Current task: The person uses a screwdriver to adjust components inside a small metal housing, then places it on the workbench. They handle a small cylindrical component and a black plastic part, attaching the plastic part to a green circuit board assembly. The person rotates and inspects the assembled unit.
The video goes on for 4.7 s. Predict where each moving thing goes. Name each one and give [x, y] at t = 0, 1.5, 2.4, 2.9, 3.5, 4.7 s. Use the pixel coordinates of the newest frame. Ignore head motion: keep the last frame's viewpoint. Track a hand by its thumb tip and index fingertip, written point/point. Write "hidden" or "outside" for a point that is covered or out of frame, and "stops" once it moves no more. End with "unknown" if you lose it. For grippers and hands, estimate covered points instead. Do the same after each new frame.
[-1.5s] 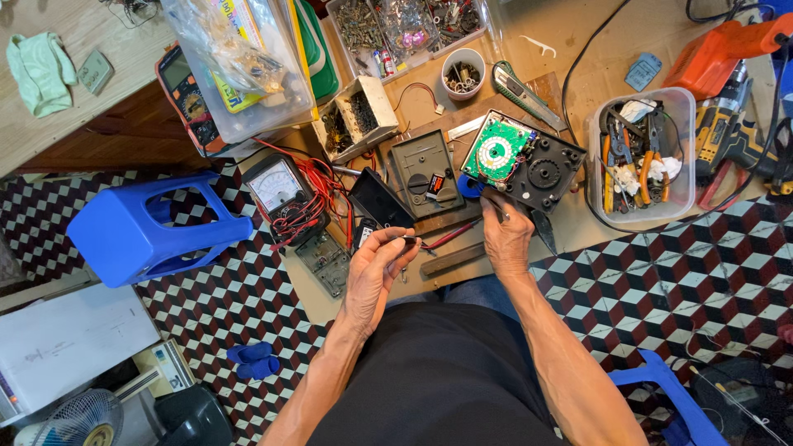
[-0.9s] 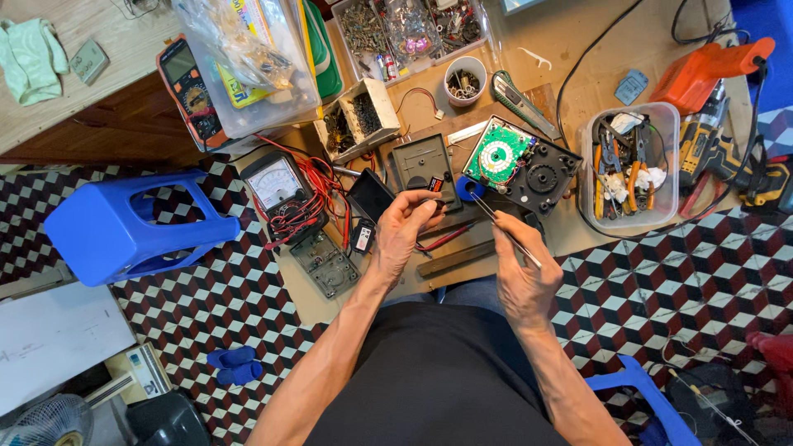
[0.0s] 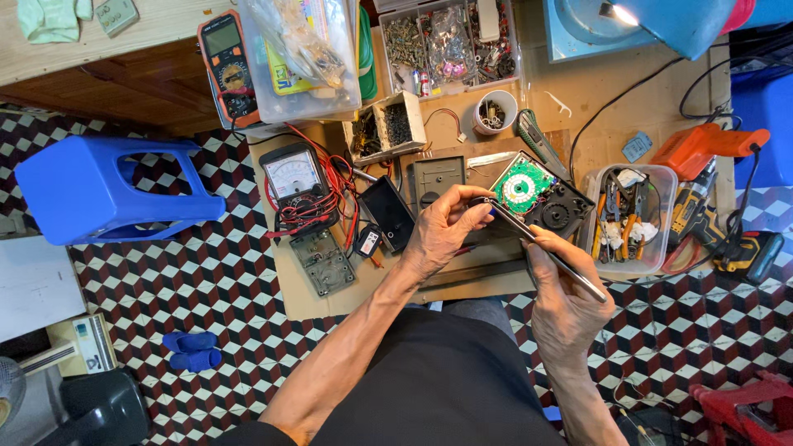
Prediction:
metal tweezers: [546, 250] [527, 252] hidden hidden hidden hidden
black round selector disc: [481, 208] [479, 207] [556, 221] [596, 215] [607, 199] [609, 210]
clear plastic tub of hand tools: [629, 219] [629, 219] [645, 219] [654, 198] stops
left hand: [484, 209]/[489, 196] [467, 194]/[478, 195] [553, 210]/[556, 211] [584, 199]/[585, 199] [591, 187]/[587, 185] [595, 204]/[593, 195]
right hand: [536, 254]/[542, 236] [507, 250]/[511, 233] [671, 184]/[669, 178] [613, 217]/[602, 209] [629, 201]/[619, 198] [608, 229]/[620, 198]

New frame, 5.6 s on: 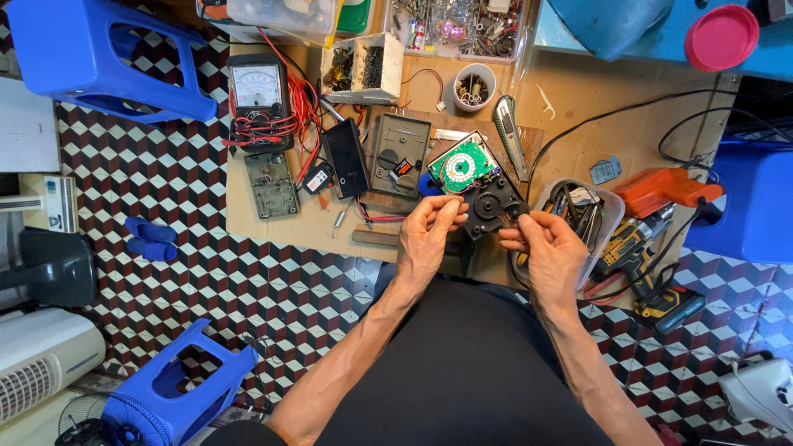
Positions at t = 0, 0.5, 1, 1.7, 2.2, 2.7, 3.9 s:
black round selector disc: [513, 217] [490, 208] [488, 205] [489, 203] [488, 201] [488, 201] [497, 199]
left hand: [452, 206]/[459, 201] [453, 217]/[458, 215] [454, 214]/[458, 213] [477, 224]/[477, 216] [480, 221]/[482, 215] [482, 220]/[492, 234] [503, 214]/[490, 185]
right hand: [526, 219]/[521, 214] [503, 212]/[504, 211] [503, 205]/[503, 208] [501, 204]/[508, 210] [510, 210]/[514, 206] [495, 229]/[497, 219] [510, 192]/[513, 188]

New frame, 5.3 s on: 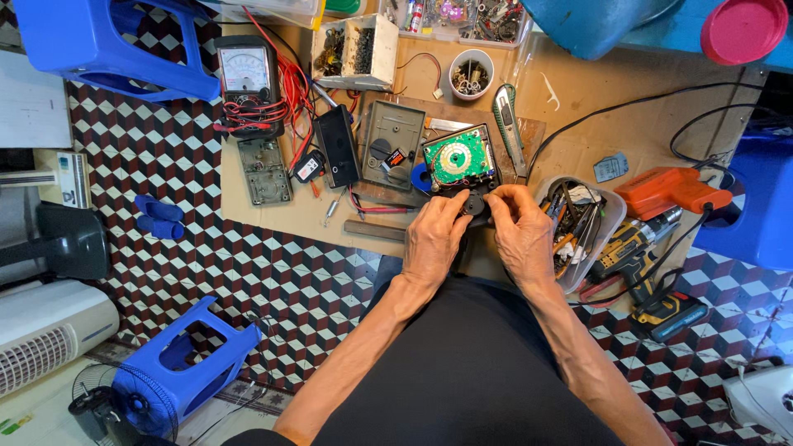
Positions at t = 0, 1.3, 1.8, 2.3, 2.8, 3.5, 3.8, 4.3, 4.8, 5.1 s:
black multimeter housing with green circuit board: [463, 177] [466, 174] [454, 159] [465, 172] stops
blue desk lamp: [595, 22] outside outside [644, 24] stops
left hand: [468, 219]/[465, 190] outside outside [478, 214]/[462, 193] [491, 208]/[471, 182] stops
right hand: [493, 196]/[492, 196] [500, 178]/[501, 175] [499, 185]/[498, 179] [504, 187]/[501, 186] [505, 192]/[502, 189] [500, 185]/[500, 180] [497, 186]/[498, 179] [493, 184]/[495, 177] [495, 187]/[493, 177] [498, 196]/[490, 179]

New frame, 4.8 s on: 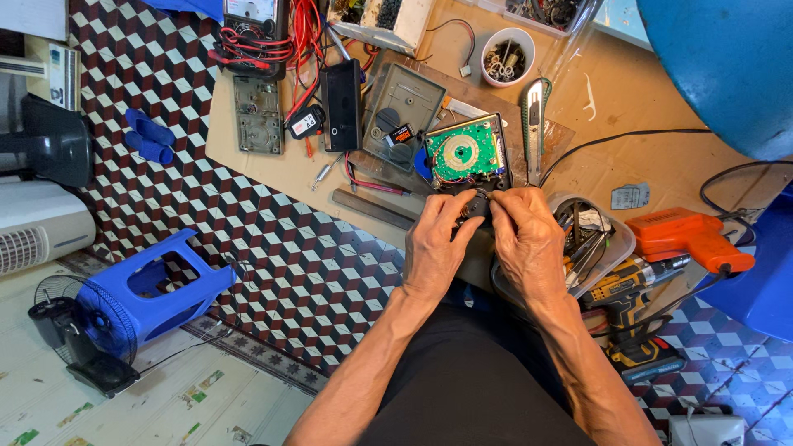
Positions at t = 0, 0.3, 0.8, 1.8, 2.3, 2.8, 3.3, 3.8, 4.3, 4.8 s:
right hand: [494, 205]/[494, 193] [495, 216]/[490, 196] [494, 222]/[489, 193] [489, 207]/[493, 195] [489, 205]/[495, 195] [490, 204]/[494, 195] stops

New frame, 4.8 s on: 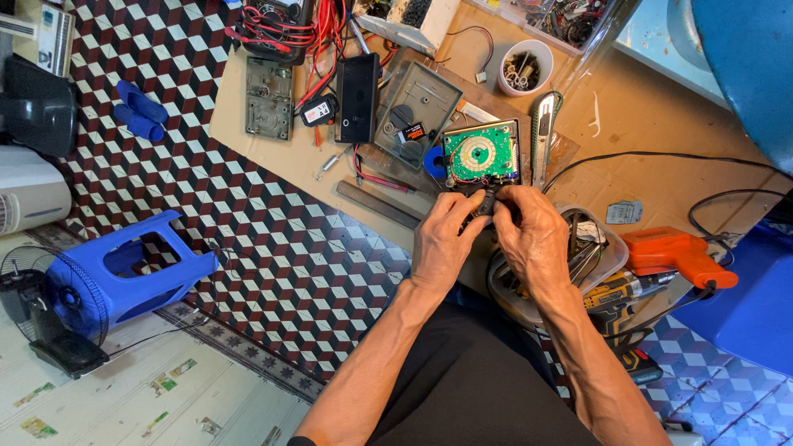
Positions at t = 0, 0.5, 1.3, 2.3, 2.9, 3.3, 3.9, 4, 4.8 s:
black round selector disc: [484, 203] [485, 203] [487, 201] [484, 200] [495, 203] [500, 201] [494, 199] [493, 197] [498, 189]
black multimeter housing with green circuit board: [483, 176] [483, 177] [483, 175] [484, 172] [492, 170] [500, 168] [495, 167] [493, 165] [507, 157]
left hand: [486, 220]/[480, 192] [486, 220]/[480, 193] [487, 218]/[480, 191] [462, 223]/[433, 196] [483, 222]/[447, 196] [489, 218]/[475, 200] [485, 207]/[473, 198] [486, 205]/[473, 196] [496, 192]/[479, 182]
right hand: [499, 204]/[502, 195] [498, 204]/[503, 195] [501, 207]/[515, 198] [494, 196]/[523, 196] [505, 196]/[521, 197] [510, 194]/[522, 197] [502, 195]/[526, 195] [502, 194]/[530, 192] [513, 190]/[540, 173]

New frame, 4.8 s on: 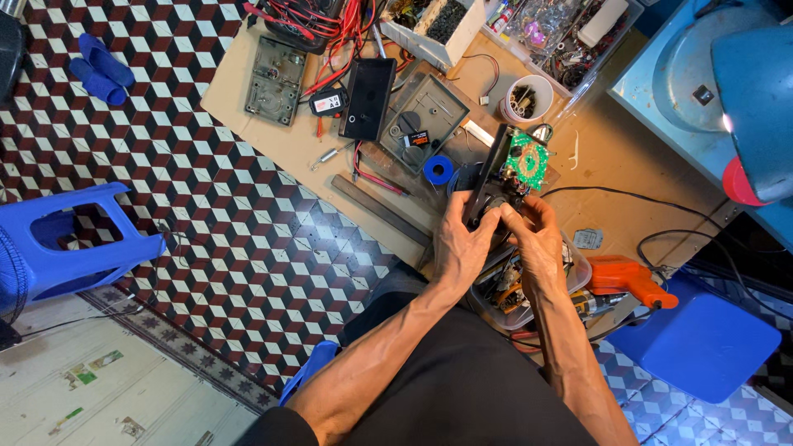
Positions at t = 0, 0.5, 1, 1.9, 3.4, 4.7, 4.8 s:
black round selector disc: [494, 207] [492, 212] [484, 226] [486, 268] [479, 223] [511, 229] [512, 229]
black multimeter housing with green circuit board: [507, 180] [507, 186] [505, 200] [512, 243] [515, 209] [541, 213] [541, 212]
left hand: [498, 208]/[481, 198] [493, 215]/[482, 207] [479, 223]/[473, 207] [483, 263]/[480, 244] [474, 239]/[494, 205] [510, 245]/[522, 211] [509, 244]/[523, 211]
right hand: [507, 209]/[527, 198] [504, 216]/[519, 202] [507, 227]/[517, 204] [499, 269]/[515, 243] [554, 248]/[535, 205] [580, 245]/[556, 203] [581, 242]/[556, 201]

